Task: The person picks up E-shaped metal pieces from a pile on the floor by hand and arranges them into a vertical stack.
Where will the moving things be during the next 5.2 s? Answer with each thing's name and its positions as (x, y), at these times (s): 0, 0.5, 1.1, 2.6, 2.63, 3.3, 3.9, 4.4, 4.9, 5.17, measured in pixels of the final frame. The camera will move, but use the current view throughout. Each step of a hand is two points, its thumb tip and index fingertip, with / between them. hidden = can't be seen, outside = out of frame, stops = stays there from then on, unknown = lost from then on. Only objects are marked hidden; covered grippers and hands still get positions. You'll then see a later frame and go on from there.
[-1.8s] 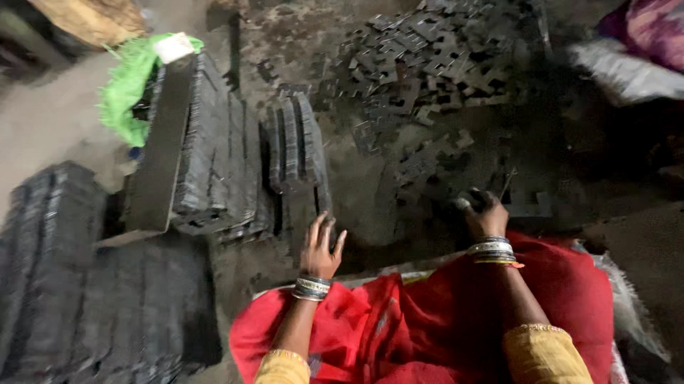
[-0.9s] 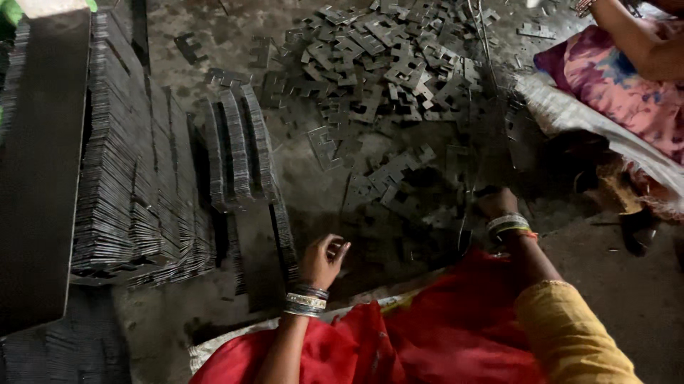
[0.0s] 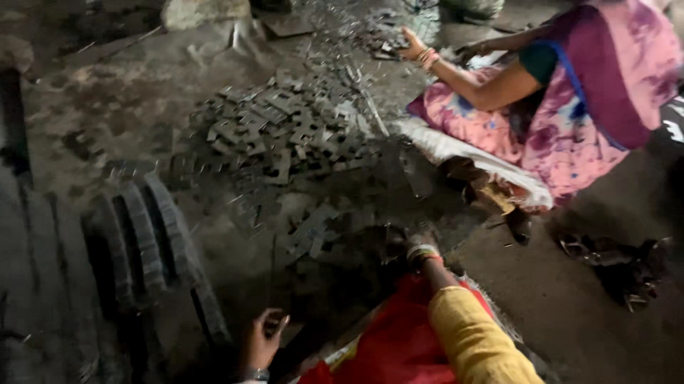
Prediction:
bunch of E-shaped metal pieces: hidden hidden hidden (261, 319) (261, 318) (266, 298) (264, 312) (274, 309) (284, 308) (278, 311)
left hand: (286, 318)/(281, 314) (291, 305)/(284, 303) (299, 287)/(290, 282) (242, 297)/(260, 295) (246, 297)/(259, 294) (251, 292)/(255, 279) (264, 300)/(265, 292) (275, 294)/(274, 290) (284, 297)/(281, 283) (277, 291)/(276, 288)
right hand: (401, 243)/(402, 235) (405, 230)/(415, 231) (402, 224)/(409, 222) (348, 257)/(344, 244) (346, 256)/(344, 243) (324, 267)/(315, 241) (369, 278)/(383, 258) (351, 271)/(347, 257) (356, 261)/(353, 252) (358, 250)/(353, 240)

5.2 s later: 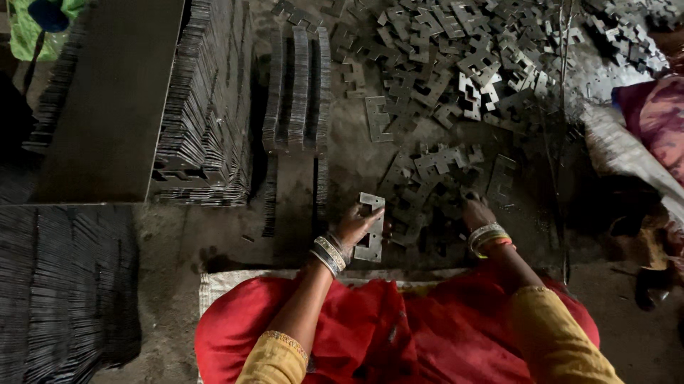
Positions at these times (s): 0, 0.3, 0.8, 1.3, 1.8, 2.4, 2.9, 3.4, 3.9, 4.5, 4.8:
left hand: (382, 210)/(376, 207) (371, 205)/(376, 191) (369, 195)/(382, 195) (375, 200)/(376, 200) (360, 214)/(367, 194) (355, 192)/(358, 188) (352, 194)/(354, 186) (351, 193)/(356, 185) (354, 201)/(351, 184) (337, 186)/(368, 195) (355, 191)/(359, 178)
right hand: (461, 217)/(459, 205) (452, 224)/(452, 212) (464, 245)/(461, 235) (443, 217)/(437, 209) (437, 209)/(425, 190) (427, 241)/(407, 229) (424, 222)/(404, 208) (425, 226)/(412, 211) (440, 165)/(451, 153) (413, 214)/(436, 198) (424, 196)/(423, 185)

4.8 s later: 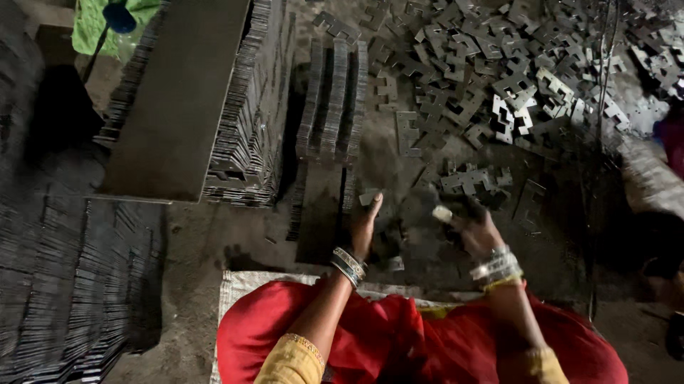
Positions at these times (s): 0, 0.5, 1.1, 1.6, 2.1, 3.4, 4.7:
left hand: (377, 203)/(381, 190) (373, 198)/(379, 197) (374, 202)/(381, 199) (369, 200)/(367, 190) (374, 225)/(385, 217) (378, 211)/(385, 205) (387, 209)/(388, 203)
right hand: (444, 213)/(443, 201) (414, 217)/(440, 211) (411, 217)/(430, 202) (439, 239)/(443, 212) (473, 196)/(466, 175) (467, 201)/(468, 196) (479, 217)/(509, 208)

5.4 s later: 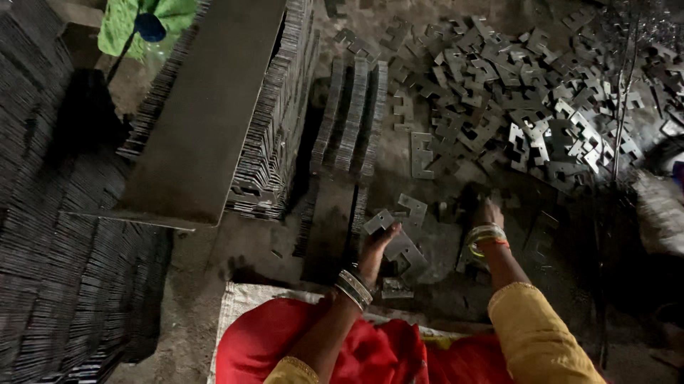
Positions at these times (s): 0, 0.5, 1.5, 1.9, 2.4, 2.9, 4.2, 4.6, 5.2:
E-shaped metal piece: hidden hidden hidden hidden hidden hidden (452, 273) (506, 251) hidden
left hand: (392, 231)/(397, 224) (395, 227)/(399, 221) (392, 220)/(402, 217) (393, 223)/(394, 213) (389, 219)/(396, 214) (387, 223)/(393, 212) (391, 225)/(401, 220) (396, 225)/(406, 223) (408, 251)/(408, 235)
right hand: (469, 208)/(476, 203) (457, 228)/(464, 218) (477, 251)/(488, 226) (487, 239)/(504, 238) (461, 231)/(470, 214) (487, 260)/(489, 249) (446, 270)/(454, 265) (513, 254)/(518, 253) (437, 266)/(436, 248)

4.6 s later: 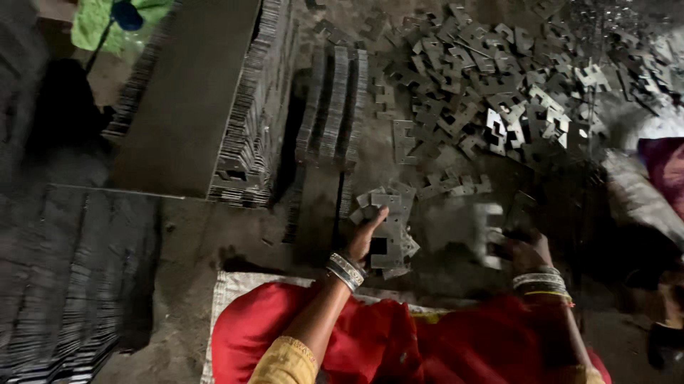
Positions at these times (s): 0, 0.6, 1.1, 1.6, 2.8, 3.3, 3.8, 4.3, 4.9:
bunch of E-shaped metal pieces: (390, 230) (390, 243) (436, 282) (410, 286) (407, 273) (338, 225) (339, 186) (331, 191) hidden
left hand: (382, 213)/(391, 211) (394, 238)/(394, 223) (402, 293)/(410, 277) (401, 264)/(379, 241) (381, 280)/(362, 263) (351, 286)/(337, 269) (311, 167)/(307, 167) (310, 159)/(297, 156) (392, 213)/(369, 183)
right hand: (494, 237)/(499, 235) (423, 251)/(421, 234) (445, 280)/(451, 256) (423, 291)/(430, 261) (423, 268)/(426, 254) (337, 228)/(345, 199) (335, 197)/(374, 154) (328, 203)/(353, 172) (515, 260)/(528, 246)

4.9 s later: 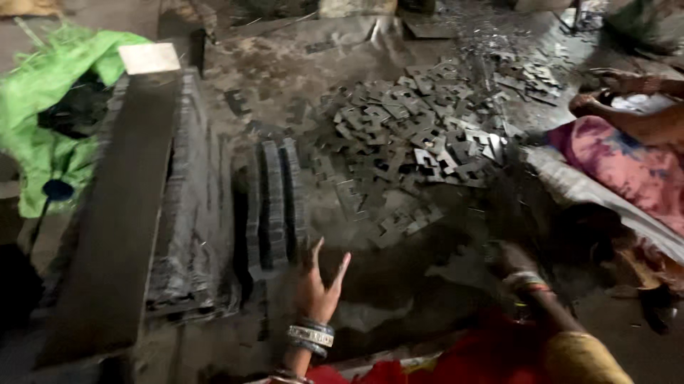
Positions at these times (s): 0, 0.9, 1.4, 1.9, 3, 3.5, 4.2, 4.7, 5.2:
thin metal hook rod: hidden (512, 198) (398, 165) (438, 204) (436, 229) (406, 210) (443, 194) (448, 242) (487, 236)
left hand: (347, 259)/(320, 239) (366, 269)/(347, 253) (369, 275)/(355, 256) (375, 283)/(362, 261) (374, 288)/(361, 263) (376, 290)/(365, 263) (374, 291)/(363, 264) (372, 294)/(361, 268) (371, 298)/(359, 272)
right hand: (484, 256)/(490, 240) (514, 242)/(524, 223) (413, 214)/(417, 213) (460, 259)/(465, 246) (468, 261)/(472, 253) (422, 248)/(416, 235) (464, 234)/(465, 221) (472, 288)/(472, 280) (516, 300)/(515, 283)

